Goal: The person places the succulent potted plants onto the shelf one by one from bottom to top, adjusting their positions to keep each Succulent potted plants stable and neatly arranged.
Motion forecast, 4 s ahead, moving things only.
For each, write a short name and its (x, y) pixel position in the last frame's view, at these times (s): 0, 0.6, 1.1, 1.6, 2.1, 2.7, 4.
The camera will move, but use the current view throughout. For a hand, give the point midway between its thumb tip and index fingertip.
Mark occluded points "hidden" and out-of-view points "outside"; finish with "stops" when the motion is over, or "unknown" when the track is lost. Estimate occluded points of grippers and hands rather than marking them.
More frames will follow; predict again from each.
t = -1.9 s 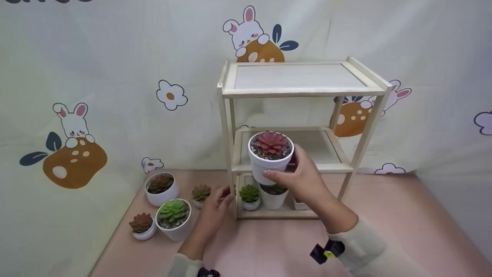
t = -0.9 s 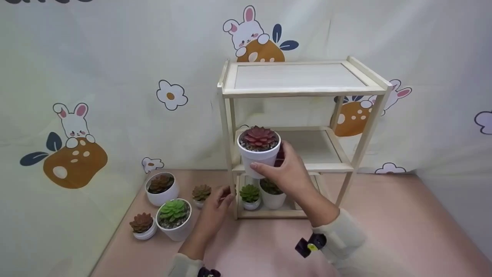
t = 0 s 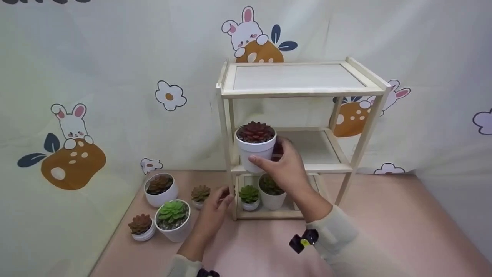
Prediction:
right hand: (257, 151) (260, 151) (261, 151) (261, 151) (264, 153) (295, 164) (348, 186)

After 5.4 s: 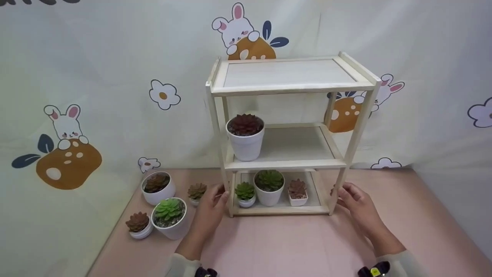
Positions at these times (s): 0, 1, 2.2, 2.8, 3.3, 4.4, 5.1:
bright green succulent in tall white pot: (170, 218) (170, 218) (170, 216) (170, 216) (170, 216) (175, 210) (193, 207)
left hand: (226, 189) (179, 203) (164, 217) (169, 223) (169, 223) (173, 215) (190, 213)

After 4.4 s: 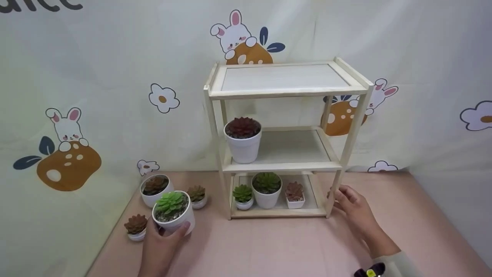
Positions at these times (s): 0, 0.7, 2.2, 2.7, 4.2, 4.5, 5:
bright green succulent in tall white pot: (173, 212) (191, 209) (241, 188) (260, 175) (278, 151) (279, 149) (281, 146)
left hand: (171, 218) (188, 215) (239, 193) (257, 181) (273, 158) stops

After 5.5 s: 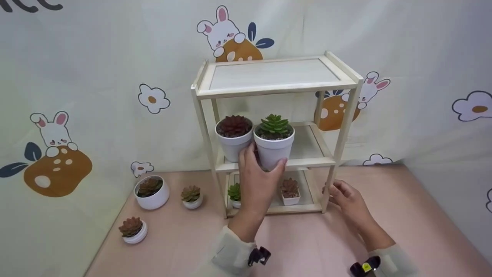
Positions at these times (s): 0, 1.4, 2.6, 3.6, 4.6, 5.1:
left hand: (267, 152) (264, 157) (266, 157) (249, 168) (165, 195) (139, 207)

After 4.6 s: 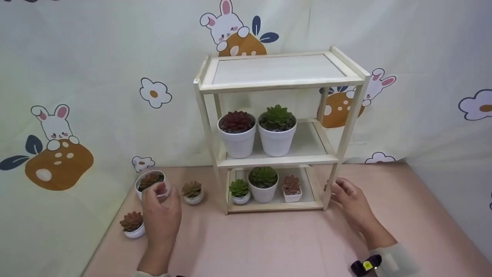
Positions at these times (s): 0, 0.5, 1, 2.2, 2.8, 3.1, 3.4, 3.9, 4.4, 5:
reddish-brown succulent in small round white pot: (132, 225) (132, 225) (132, 225) (133, 222) (134, 222) (133, 221) (134, 220) (137, 215) (144, 208) (152, 202)
left hand: (167, 190) (140, 202) (126, 214) (139, 223) (140, 225) (139, 224) (136, 222) (138, 217) (144, 210) (150, 206)

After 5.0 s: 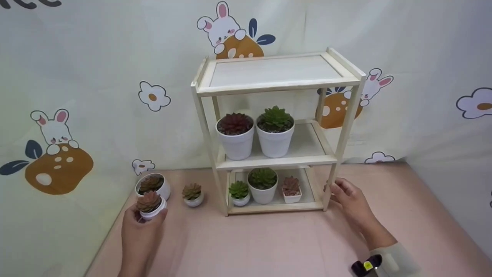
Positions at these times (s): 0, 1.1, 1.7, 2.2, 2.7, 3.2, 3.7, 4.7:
reddish-brown succulent in small round white pot: (151, 205) (178, 198) (204, 191) (220, 187) (242, 180) (264, 170) (282, 162) (306, 153)
left hand: (150, 209) (177, 202) (202, 196) (219, 191) (241, 184) (262, 174) (281, 167) (303, 159)

